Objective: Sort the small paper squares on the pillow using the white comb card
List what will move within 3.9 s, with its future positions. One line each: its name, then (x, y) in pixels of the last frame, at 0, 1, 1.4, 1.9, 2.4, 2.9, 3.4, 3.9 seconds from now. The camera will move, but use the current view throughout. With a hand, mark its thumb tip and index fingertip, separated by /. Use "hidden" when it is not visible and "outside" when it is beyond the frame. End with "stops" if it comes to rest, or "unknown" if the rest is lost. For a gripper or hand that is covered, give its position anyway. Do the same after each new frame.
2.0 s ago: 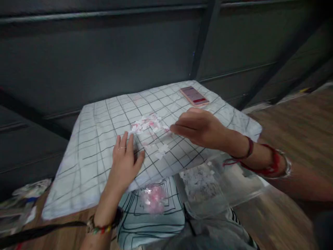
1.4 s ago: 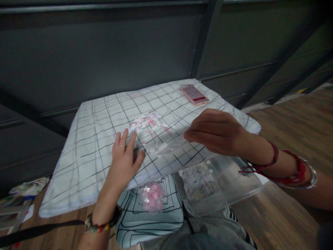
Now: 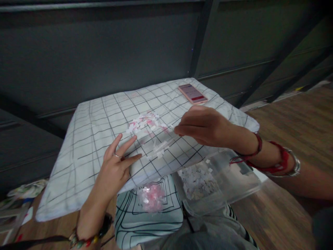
white comb card: (164, 144) (159, 147) (164, 138) (179, 132) (189, 132) (199, 131) (205, 137) (206, 146)
small bunch of white paper squares: (160, 151) (162, 152) (171, 152) stops
left hand: (125, 160)/(143, 157) (135, 156)/(132, 136) (149, 162)/(141, 135) (156, 159)/(148, 130) stops
right hand: (181, 131)/(175, 133) (172, 128)/(167, 135) (177, 122)/(170, 129) (192, 117)/(184, 123) (204, 124)/(198, 126) (217, 124)/(211, 126) (220, 129)/(215, 130) (226, 132)/(215, 134)

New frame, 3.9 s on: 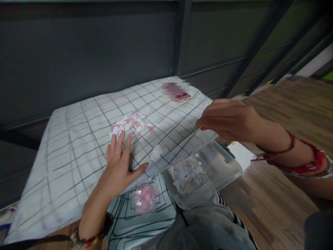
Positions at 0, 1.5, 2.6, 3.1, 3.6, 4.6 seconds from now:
white comb card: (186, 142) (163, 136) (158, 147) (202, 146) (167, 114) (164, 116)
small bunch of white paper squares: (157, 153) (148, 153) (159, 155) hidden hidden hidden
right hand: (202, 127)/(194, 130) (180, 124)/(177, 125) (165, 131)/(158, 135) (209, 135)/(197, 140) (175, 103)/(171, 107) (173, 109)/(171, 113)

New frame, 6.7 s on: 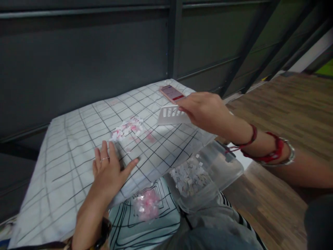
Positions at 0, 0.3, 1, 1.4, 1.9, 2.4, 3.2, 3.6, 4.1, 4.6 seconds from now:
white comb card: (173, 115) (147, 131) (132, 142) (127, 155) (158, 131) (97, 182) (147, 122) (147, 124) (184, 139) (163, 111)
small bunch of pink paper squares: (150, 137) (147, 139) (139, 154) (135, 157) (138, 159) (118, 181) hidden hidden hidden hidden
left hand: (137, 158)/(111, 143) (131, 162)/(105, 149) (109, 160)/(96, 148) (109, 169)/(96, 156) (107, 170)/(100, 159) (99, 180)/(97, 163) (132, 156)/(118, 145) (136, 157)/(123, 145) (153, 159)/(139, 144) (150, 153)/(138, 140)
right hand: (183, 109)/(180, 111) (162, 125)/(159, 131) (142, 129)/(142, 135) (133, 145)/(136, 147) (169, 125)/(171, 130) (117, 175)/(127, 181) (152, 112)/(152, 114) (154, 114)/(153, 119) (200, 121)/(189, 128) (168, 100)/(166, 104)

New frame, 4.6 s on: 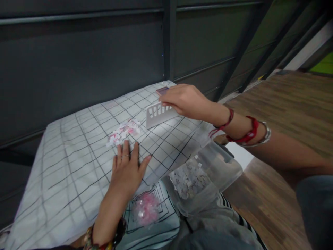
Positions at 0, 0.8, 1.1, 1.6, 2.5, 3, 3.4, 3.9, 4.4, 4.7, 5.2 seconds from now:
white comb card: (160, 114) (153, 119) (156, 122) (164, 130) (161, 117) (146, 125) (137, 155) (126, 204) (144, 171) (152, 139) (146, 152)
left hand: (148, 157)/(136, 144) (145, 160)/(133, 147) (145, 159)/(133, 147) (150, 164)/(135, 149) (138, 160)/(119, 149) (134, 164)/(114, 154) (118, 179)/(96, 166) (115, 180)/(93, 169) (115, 183)/(104, 167) (136, 189)/(140, 179) (153, 202)/(156, 205)
right hand: (164, 103)/(163, 107) (152, 106)/(153, 111) (157, 110)/(157, 114) (166, 115)/(167, 119) (165, 106)/(165, 110) (150, 113)/(151, 118) (146, 144)/(147, 148) (140, 186)/(148, 185) (154, 158)/(156, 159) (157, 129)/(158, 130) (155, 143)/(152, 142)

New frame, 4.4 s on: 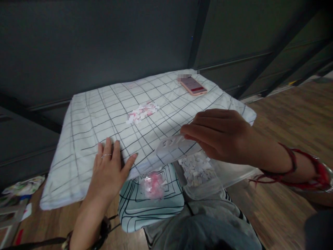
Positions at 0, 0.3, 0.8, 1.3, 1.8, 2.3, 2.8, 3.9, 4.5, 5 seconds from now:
white comb card: (171, 144) (176, 120) (171, 129) (167, 129) (171, 131) (171, 129) (169, 132) (166, 121) (145, 104) (143, 103)
left hand: (132, 156)/(121, 141) (152, 164)/(154, 157) (159, 181)/(161, 184) (162, 183)/(164, 191) (185, 170)/(188, 173) (181, 151)/(177, 148) (144, 141)/(138, 133) (156, 140)/(161, 137) (135, 138)/(117, 126) (137, 139)/(117, 127)
right hand: (185, 133)/(183, 136) (186, 108)/(184, 111) (185, 120)/(179, 120) (174, 150)/(175, 147) (196, 171)/(197, 170) (200, 140)/(195, 134) (188, 138)/(187, 143) (179, 131)/(172, 130) (159, 87)/(149, 89) (153, 83)/(144, 87)

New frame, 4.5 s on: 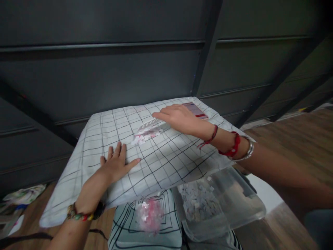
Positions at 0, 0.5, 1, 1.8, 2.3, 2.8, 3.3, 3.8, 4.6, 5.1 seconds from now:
white comb card: (151, 128) (149, 127) (148, 133) (152, 141) (155, 152) (160, 155) (167, 150) (159, 158) (159, 141) (139, 154)
left hand: (138, 158)/(124, 144) (140, 159)/(124, 145) (139, 160)/(123, 146) (139, 161)/(122, 146) (137, 171)/(120, 153) (148, 169)/(134, 147) (148, 177)/(133, 153) (147, 180)/(130, 155) (138, 169)/(121, 150) (135, 180)/(119, 156)
right hand: (163, 116)/(155, 117) (158, 114)/(151, 115) (155, 122)/(150, 124) (158, 137)/(159, 137) (163, 143)/(163, 143) (170, 144)/(182, 147) (174, 141)/(181, 144) (179, 149)/(168, 147) (174, 133)/(164, 133) (149, 140)/(143, 143)

